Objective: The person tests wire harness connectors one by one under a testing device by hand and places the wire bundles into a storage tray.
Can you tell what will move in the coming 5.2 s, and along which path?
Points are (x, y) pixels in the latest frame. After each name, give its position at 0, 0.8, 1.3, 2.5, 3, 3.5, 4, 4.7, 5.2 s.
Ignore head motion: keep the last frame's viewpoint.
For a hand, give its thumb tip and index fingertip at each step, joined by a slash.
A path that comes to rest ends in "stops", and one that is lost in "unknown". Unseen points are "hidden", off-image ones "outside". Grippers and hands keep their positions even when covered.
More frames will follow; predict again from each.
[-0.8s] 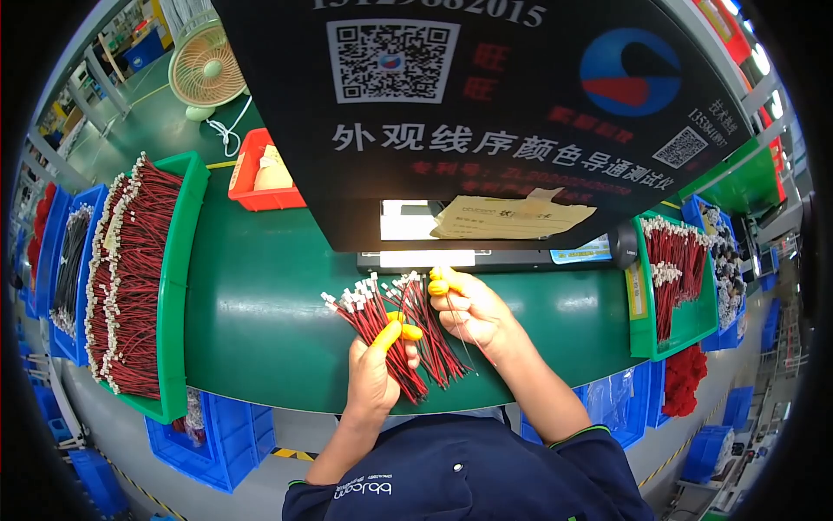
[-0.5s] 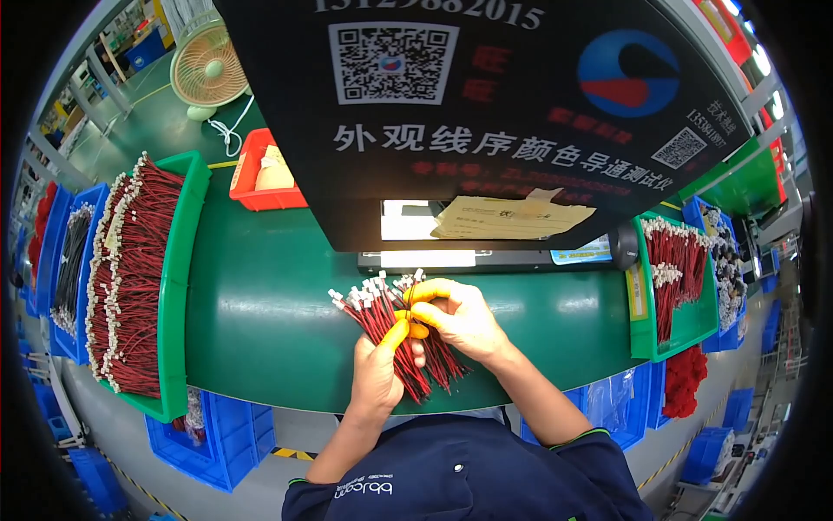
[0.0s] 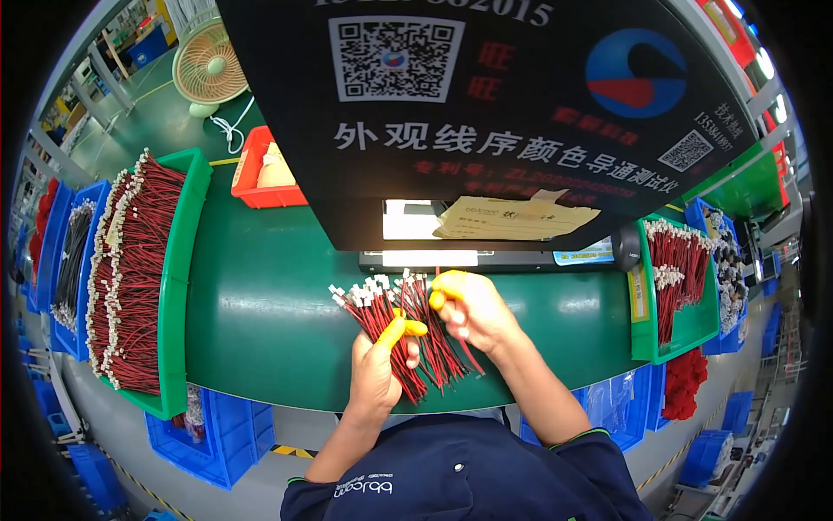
bundle of red and black wires with white connectors: (383, 332) (384, 334) (390, 343) (381, 333) (363, 367) (386, 332) (333, 337) (349, 334) (362, 327)
single red and black wire with white connector: hidden hidden hidden (402, 332) (455, 318) hidden hidden hidden hidden
single red and black wire with white connector: hidden hidden hidden hidden (403, 382) (425, 332) (461, 324) (429, 340) hidden
single red and black wire with white connector: hidden hidden hidden hidden hidden hidden (350, 337) (372, 336) (454, 326)
left hand: (395, 319)/(403, 314) (394, 322)/(400, 316) (404, 329)/(411, 324) (405, 323)/(407, 315) (403, 380)/(408, 372) (419, 340)/(422, 331) (352, 340)/(350, 329) (373, 334)/(373, 326) (382, 325)/(383, 320)
right hand: (442, 278)/(436, 290) (447, 277)/(442, 289) (426, 322)/(424, 317) (417, 316)/(412, 309) (444, 270)/(437, 279) (426, 307)/(417, 312) (449, 272)/(436, 287) (410, 326)/(421, 322) (451, 274)/(446, 288)

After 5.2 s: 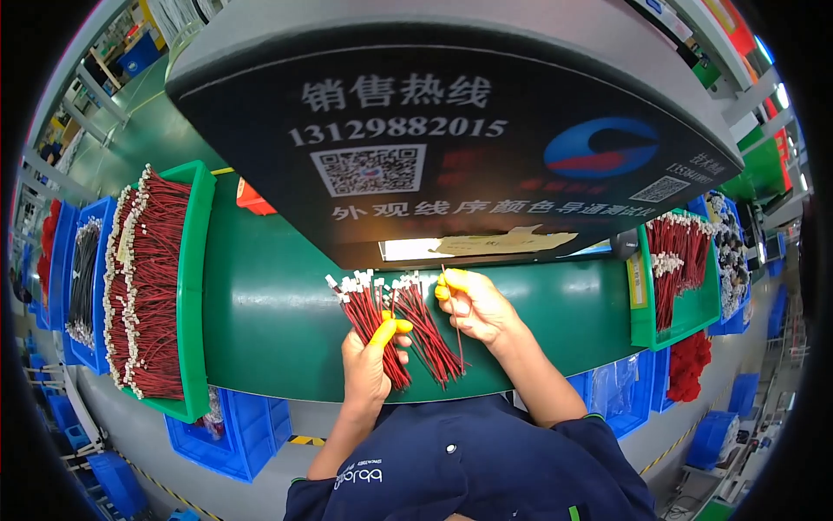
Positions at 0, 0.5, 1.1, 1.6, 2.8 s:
single red and black wire with white connector: (456, 320) (457, 322) (465, 316) (465, 314) (466, 306)

